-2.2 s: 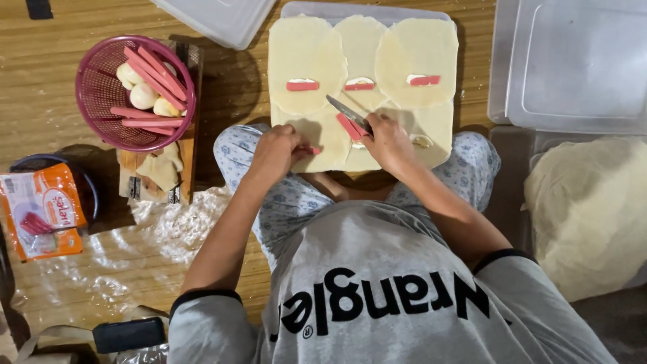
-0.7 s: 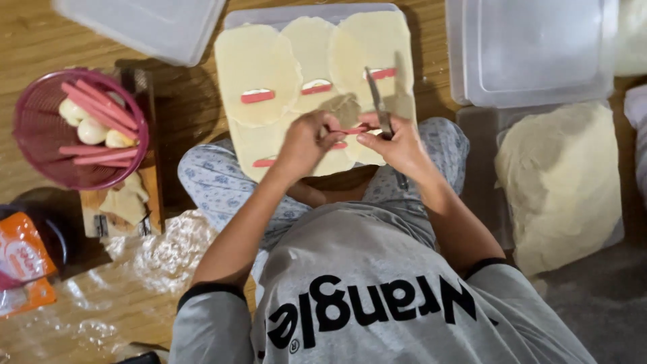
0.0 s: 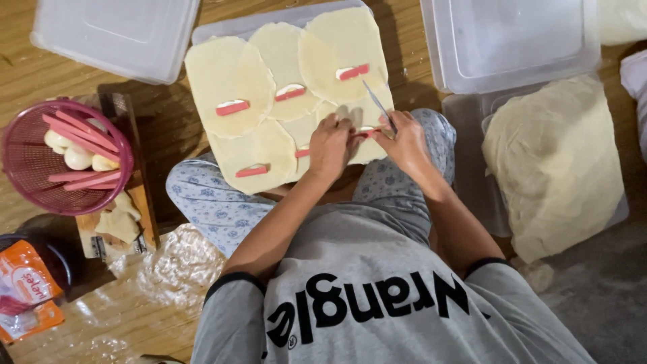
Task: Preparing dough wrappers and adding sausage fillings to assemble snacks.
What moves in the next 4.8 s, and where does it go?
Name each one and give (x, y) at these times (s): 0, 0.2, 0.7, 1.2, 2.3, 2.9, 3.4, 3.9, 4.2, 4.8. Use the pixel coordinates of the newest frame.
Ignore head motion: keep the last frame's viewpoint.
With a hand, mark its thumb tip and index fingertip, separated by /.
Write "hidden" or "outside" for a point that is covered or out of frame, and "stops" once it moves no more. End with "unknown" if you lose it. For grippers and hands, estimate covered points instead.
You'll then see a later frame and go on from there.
metal kitchen knife: (384, 112) (400, 87) (402, 79) (414, 74) hidden hidden (391, 71) (386, 83) (404, 114) (399, 115)
plastic lid tray with six filled wrappers: (289, 99) (291, 96) (297, 97) (304, 101) outside (509, 7) stops
stack of translucent plastic lids: (116, 28) (116, 28) (116, 28) (116, 28) (116, 28) outside outside outside outside (274, 97)
pink sausage strip: (252, 171) (253, 171) (256, 171) (263, 176) (471, 60) stops
pink sausage strip: (302, 153) (302, 153) (312, 151) (325, 152) (537, 38) (511, 53) stops
pink sausage strip: (366, 132) (367, 134) (370, 133) (383, 132) (591, 29) (565, 44) stops
left hand: (361, 140)/(350, 132) (259, 125)/(257, 119) (212, 133)/(205, 126) (219, 138)/(208, 131) (462, 1)/outside (138, 67)/(136, 68) (139, 41)/(145, 71) (126, 6)/(132, 18) outside/(83, 4) (225, 156)/(217, 140)
right hand: (373, 137)/(386, 124) (393, 101)/(398, 97) (388, 83)/(391, 81) (399, 81)/(402, 76) (602, 11)/(597, 18) (427, 94)/(427, 86) (393, 98)/(393, 88) (383, 99)/(384, 89) (396, 90)/(393, 83) (381, 122)/(387, 113)

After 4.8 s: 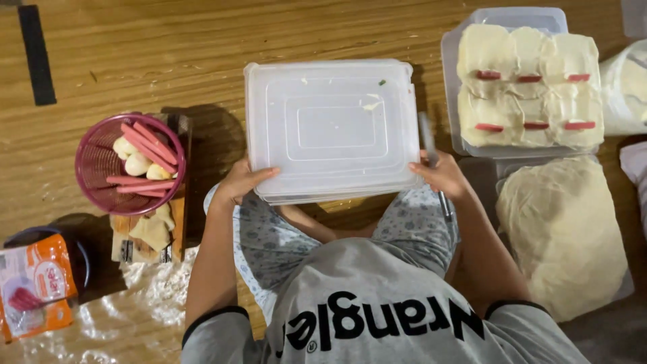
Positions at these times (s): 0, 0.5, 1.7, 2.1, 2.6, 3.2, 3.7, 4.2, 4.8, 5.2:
metal kitchen knife: (433, 159) (414, 134) (400, 131) stops
stack of translucent plastic lids: (332, 128) (322, 109) (320, 117) stops
round dough wrapper: hidden hidden hidden (580, 279) (575, 286) (571, 292) (583, 292) (581, 289) (605, 286) (645, 286)
left hand: (279, 172)/(271, 159) (275, 160)/(244, 147) (352, 124)/(354, 113) (486, 232)/(500, 229) (472, 256)/(475, 254) (475, 256)/(477, 255) (475, 256)/(477, 254) (476, 254)/(479, 253) (477, 254)/(478, 253) (473, 255)/(474, 253)
right hand: (414, 164)/(419, 158) (402, 142)/(411, 144) (519, 219)/(516, 223) (567, 271)/(574, 274) (560, 282)/(571, 287) (568, 299)/(572, 298) (600, 299)/(601, 300) (592, 299)/(592, 293) (634, 291)/(636, 294) outside

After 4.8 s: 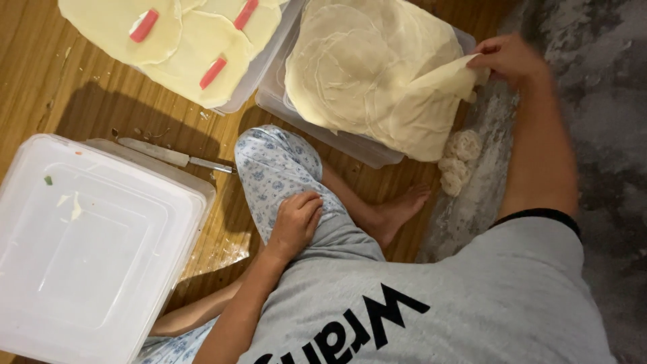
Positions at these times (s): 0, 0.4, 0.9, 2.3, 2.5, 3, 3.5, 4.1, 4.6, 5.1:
round dough wrapper: (447, 81) (471, 46) outside outside outside outside (45, 296) (107, 286) (122, 287) (122, 287)
left hand: (321, 207)/(322, 201) (320, 210)/(322, 204) (321, 213)/(325, 205) outside outside outside (21, 357)/(27, 355) (127, 327)/(107, 326) (159, 340)/(109, 335) (224, 272)/(205, 261)
right hand: (466, 63)/(470, 64) (492, 16)/(500, 15) outside (60, 330)/(58, 360) outside outside (34, 312)/(20, 317) (130, 299)/(114, 306) (199, 268)/(178, 261) (415, 90)/(432, 107)

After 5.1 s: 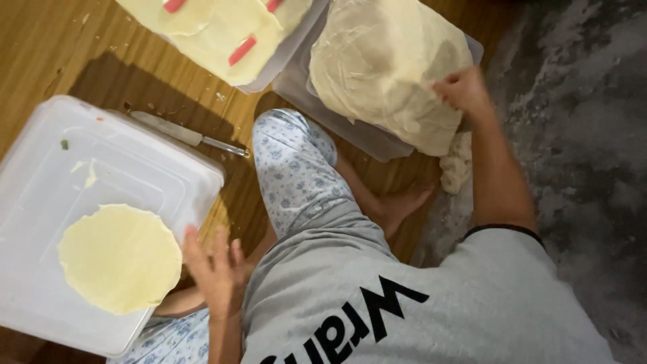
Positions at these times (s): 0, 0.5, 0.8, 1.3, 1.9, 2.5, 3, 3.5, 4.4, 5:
round dough wrapper: hidden (423, 117) (423, 114) (423, 117) (434, 120) (463, 123) (565, 104) (197, 109) (148, 298) (159, 296)
left hand: (234, 244)/(220, 229) (237, 239)/(226, 224) (236, 240)/(224, 226) (231, 246)/(221, 231) (229, 248)/(219, 234) (233, 250)/(225, 234) (243, 238)/(238, 222) (236, 177)/(184, 157) (132, 252)/(132, 264) (132, 331)/(126, 321)
right hand: (425, 82)/(439, 99) (404, 109)/(430, 115) (405, 109)/(430, 115) (403, 112)/(422, 121) (442, 117)/(441, 109) (480, 99)/(484, 108) (588, 53)/(595, 69) (240, 72)/(222, 50) (133, 302)/(83, 267) (158, 271)/(150, 264)

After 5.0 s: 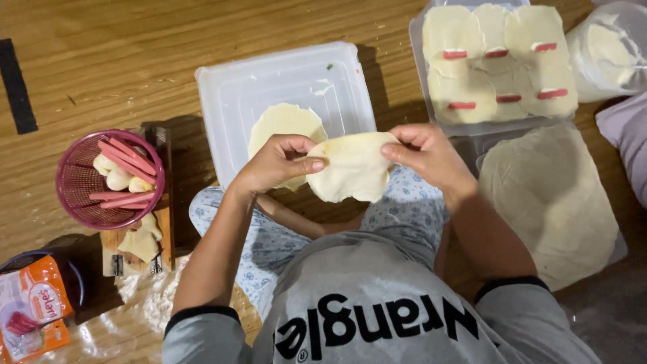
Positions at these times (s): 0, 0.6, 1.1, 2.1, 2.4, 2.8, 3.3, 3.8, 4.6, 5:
round dough wrapper: (350, 167) (348, 123) (344, 122) (343, 135) stops
round dough wrapper: hidden hidden hidden hidden (564, 233) (555, 235) (545, 234) (559, 247) outside (430, 79)
left hand: (325, 168)/(323, 162) (322, 112)/(314, 116) (328, 146)/(324, 148) (346, 177)/(351, 160) (393, 191)/(405, 179) (399, 201)/(412, 190) (402, 200)/(413, 189) (392, 200)/(404, 192) (415, 200)/(424, 192) (421, 147)/(413, 111)
right hand: (379, 151)/(377, 145) (383, 110)/(375, 102) (377, 135)/(370, 128) (515, 209)/(514, 209) (526, 237)/(535, 239) (520, 245)/(530, 246) (547, 245)/(552, 243) (581, 233)/(578, 241) outside (484, 78)/(492, 69)

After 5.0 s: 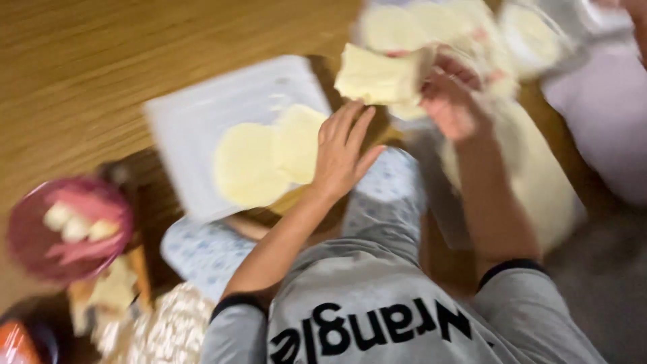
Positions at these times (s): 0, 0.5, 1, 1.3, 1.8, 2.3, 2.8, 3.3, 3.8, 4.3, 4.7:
round dough wrapper: (382, 77) (205, 138) (248, 220) (238, 204) (212, 179) (200, 166) (208, 181) (217, 180) stops
left hand: (382, 145)/(369, 113) (194, 168)/(196, 158) (231, 199)/(236, 209) (208, 225)/(208, 222) (176, 203)/(179, 198) (178, 196)/(170, 175) (197, 222)/(191, 201) (228, 224)/(197, 197) (360, 209)/(364, 191) (367, 213)/(371, 196) (366, 213)/(370, 198)
right hand: (431, 71)/(437, 61) (228, 130)/(216, 123) (260, 159)/(239, 193) (256, 207)/(254, 196) (228, 175)/(214, 164) (220, 167)/(204, 161) (230, 204)/(219, 196) (313, 194)/(307, 183) (491, 191)/(503, 201) (493, 193)/(503, 201) (515, 210)/(523, 203)

